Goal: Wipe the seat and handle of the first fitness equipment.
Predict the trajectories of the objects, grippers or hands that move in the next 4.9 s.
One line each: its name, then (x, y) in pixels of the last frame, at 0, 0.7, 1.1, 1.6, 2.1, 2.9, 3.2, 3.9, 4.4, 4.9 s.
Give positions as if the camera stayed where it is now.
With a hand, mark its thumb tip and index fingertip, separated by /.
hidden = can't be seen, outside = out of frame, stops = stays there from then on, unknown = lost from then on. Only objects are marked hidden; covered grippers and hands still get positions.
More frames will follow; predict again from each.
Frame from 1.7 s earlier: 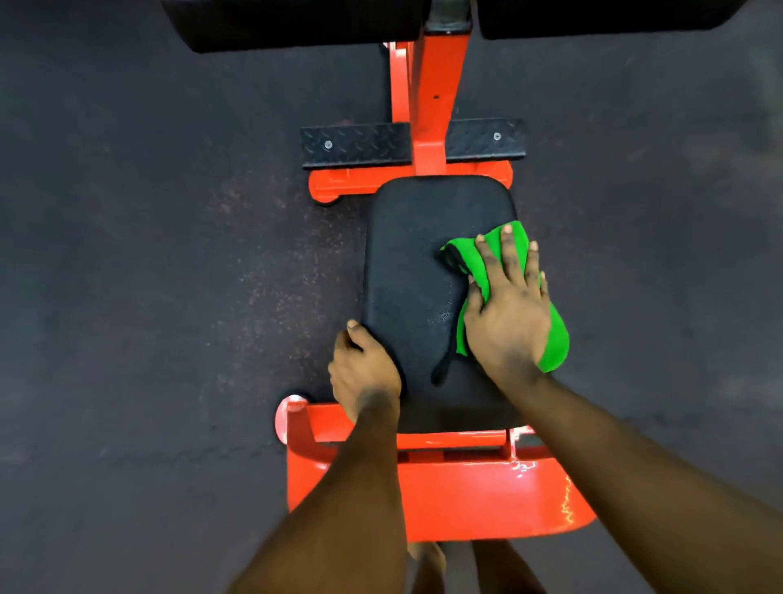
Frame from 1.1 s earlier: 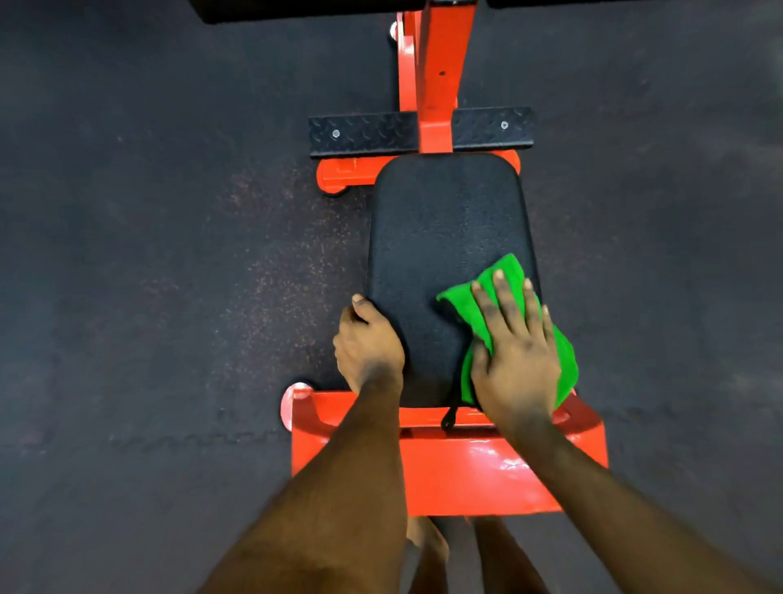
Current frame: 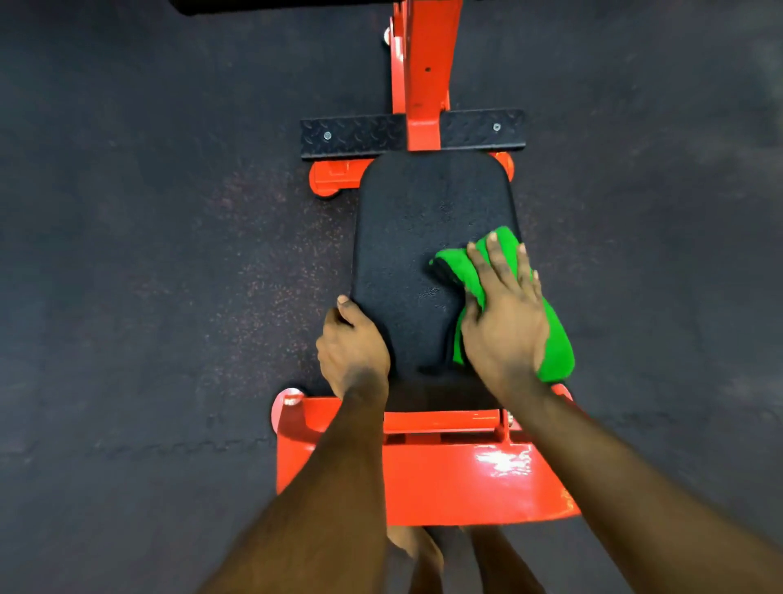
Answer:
green cleaning cloth with dark trim: (504, 306) (535, 284) (477, 306) (503, 320) (482, 208) (482, 226) (477, 227) (432, 188) (449, 286) (421, 186)
right hand: (473, 301)/(474, 247) (553, 254)/(561, 232) (594, 274)/(603, 258) (456, 304)/(494, 264) (463, 178)/(483, 140) (454, 190)/(470, 149) (444, 222)/(449, 174) (396, 172)/(399, 128) (410, 281)/(403, 227) (369, 173)/(358, 143)

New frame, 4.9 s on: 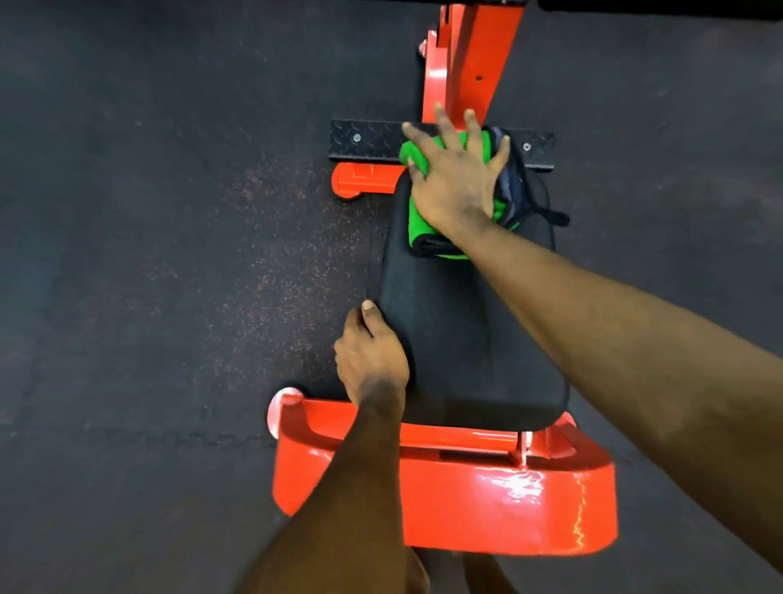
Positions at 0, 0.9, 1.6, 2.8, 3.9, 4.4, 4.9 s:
green cleaning cloth with dark trim: (460, 194) (415, 341) (408, 327) (412, 209) (421, 319) (423, 203) (368, 375)
left hand: (362, 304)/(366, 309) (342, 306)/(359, 307) (449, 296)/(409, 259) (453, 189)/(427, 155) (461, 335)/(449, 285) (457, 191)/(433, 156) (370, 347)/(357, 343)
right hand: (407, 175)/(399, 144) (478, 276)/(491, 253) (582, 297)/(560, 330) (580, 298)/(554, 325) (580, 298)/(550, 326) (579, 299)/(556, 325) (582, 300)/(559, 324)

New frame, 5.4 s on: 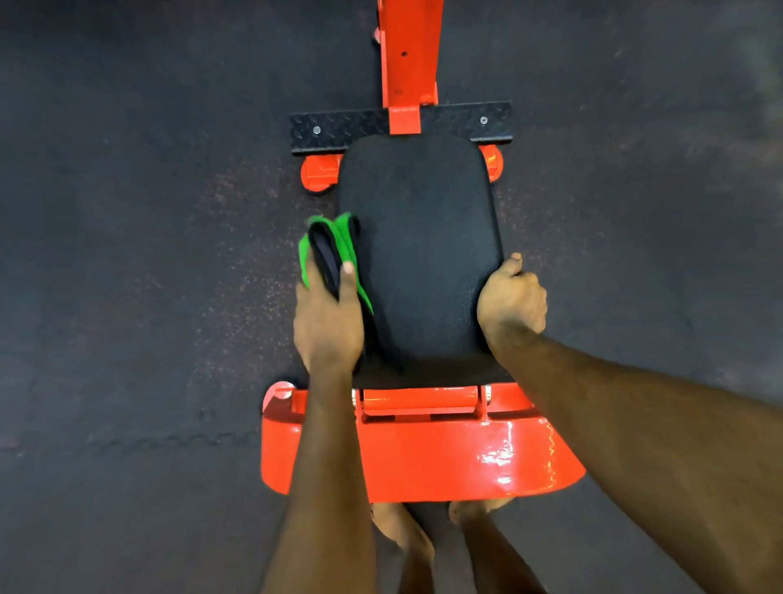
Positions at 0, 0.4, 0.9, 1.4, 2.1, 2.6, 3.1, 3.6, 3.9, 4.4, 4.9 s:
green cleaning cloth with dark trim: (335, 272) (325, 299) (337, 199) (351, 163) (358, 160) (402, 141) (384, 141) (380, 134) (413, 138) (421, 136) (420, 143)
left hand: (343, 277)/(309, 262) (317, 249)/(319, 267) (339, 180)/(315, 181) (370, 139)/(359, 131) (381, 147)/(359, 124) (429, 156)/(423, 123) (441, 131)/(417, 127) (450, 116)/(419, 123) (470, 130)/(445, 129) (494, 137)/(469, 139) (476, 131)/(448, 132)
right hand: (520, 255)/(508, 280) (521, 256)/(505, 284) (517, 280)/(510, 280) (524, 271)/(509, 291) (514, 272)/(501, 287) (521, 273)/(511, 288) stops

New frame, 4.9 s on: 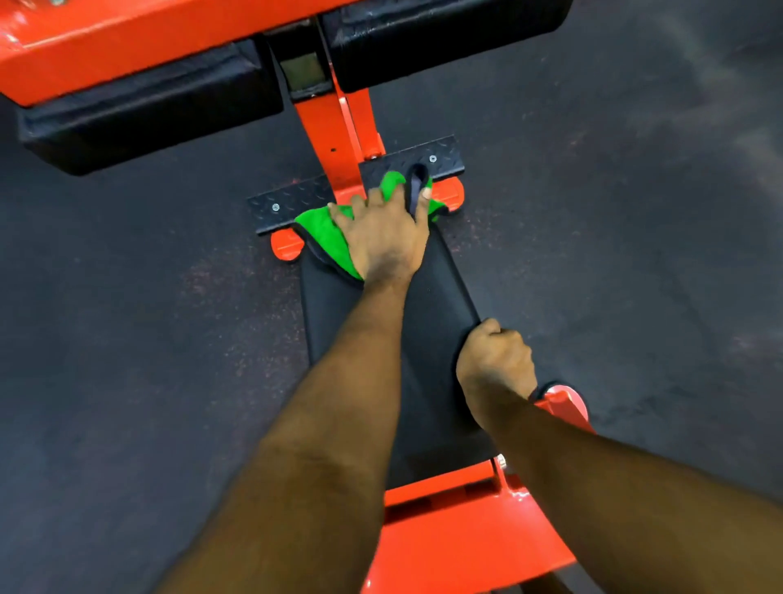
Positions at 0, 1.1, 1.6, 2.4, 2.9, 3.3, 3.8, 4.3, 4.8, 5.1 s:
green cleaning cloth with dark trim: (371, 224) (409, 272) (402, 232) (490, 434) (453, 310) (475, 379) (352, 499) (411, 465) (384, 579) outside
left hand: (420, 203)/(396, 205) (312, 327)/(310, 337) (313, 327)/(313, 341) (322, 325)/(311, 335) (323, 324)/(312, 338) (321, 326)/(308, 333) (327, 330)/(314, 321) (327, 331)/(318, 334) (283, 409)/(294, 432) (99, 571)/(196, 573)
right hand: (504, 327)/(494, 344) (363, 263)/(397, 217) (372, 195)/(391, 197) (493, 391)/(509, 407) (429, 254)/(462, 255) (469, 354)/(496, 339) (319, 469)/(383, 440) (381, 436)/(432, 410) (418, 549)/(435, 507) outside

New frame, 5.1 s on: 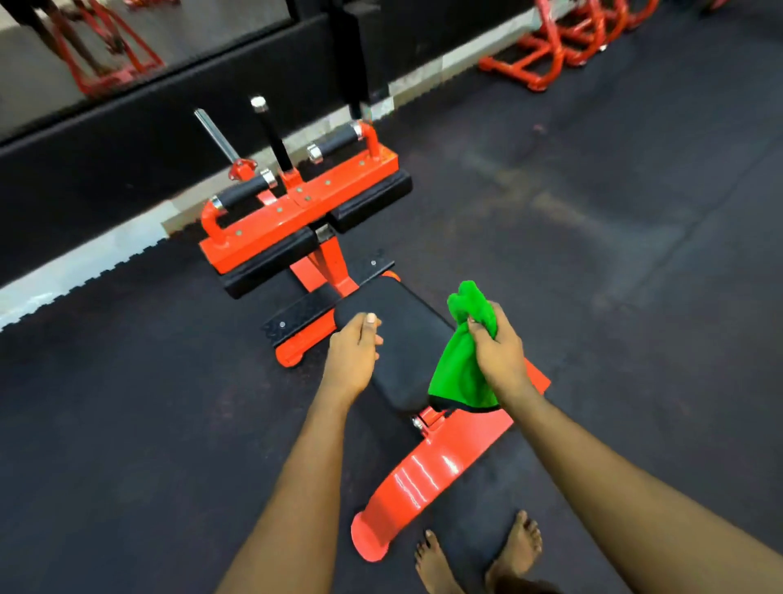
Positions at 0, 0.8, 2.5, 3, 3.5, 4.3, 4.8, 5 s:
green cleaning cloth with dark trim: (465, 352) (621, 253) (468, 111) (393, 126) (362, 163) (357, 169) (339, 185) (354, 170)
left hand: (369, 315)/(383, 326) (498, 199)/(506, 213) (413, 109)/(422, 127) unknown
right hand: (472, 322)/(469, 306) (624, 209)/(609, 203) (446, 101)/(445, 95) (372, 118)/(368, 118) (345, 161)/(327, 166) (351, 176)/(323, 172) (327, 188)/(298, 185) (354, 176)/(324, 167)

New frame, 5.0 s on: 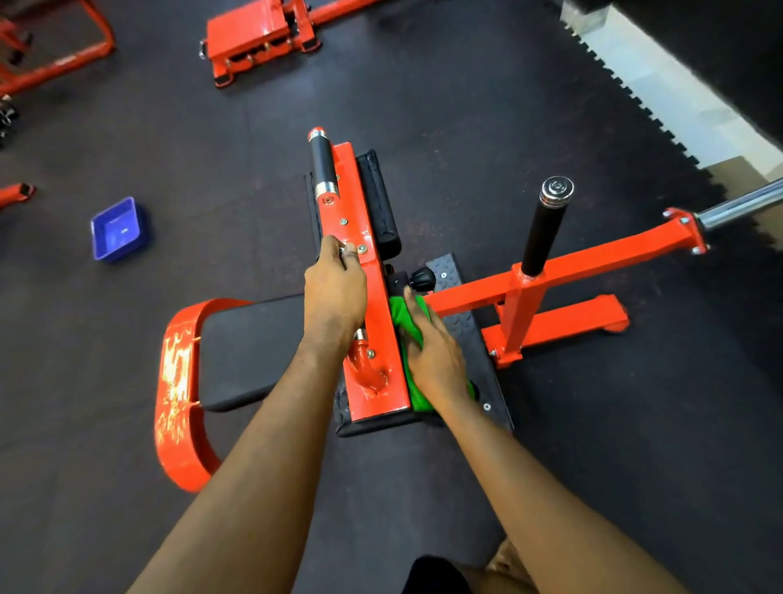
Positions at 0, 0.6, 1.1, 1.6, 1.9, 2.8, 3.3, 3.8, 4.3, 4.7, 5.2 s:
green cleaning cloth with dark trim: (416, 353) (424, 380) (427, 336) (436, 365) (422, 325) (435, 369) (421, 333) (458, 468) (348, 460) (218, 435) (326, 355)
left hand: (345, 242)/(350, 264) (346, 243)/(351, 262) (348, 244)/(351, 260) (346, 244)/(350, 259) (345, 245)/(348, 259) (345, 246)/(350, 258) (344, 246)/(348, 257) (333, 251)/(325, 247) (305, 471)/(311, 409) (205, 405)/(209, 385) (317, 363)/(330, 339)
right hand: (415, 352)/(410, 295) (414, 361)/(426, 314) (419, 300)/(415, 296) (424, 317)/(423, 310) (413, 292)/(414, 283) (427, 334)/(429, 318) (412, 299)/(416, 284) (438, 418)/(438, 392) (330, 442)/(316, 409) (328, 288)/(345, 270) (321, 262)/(337, 281)

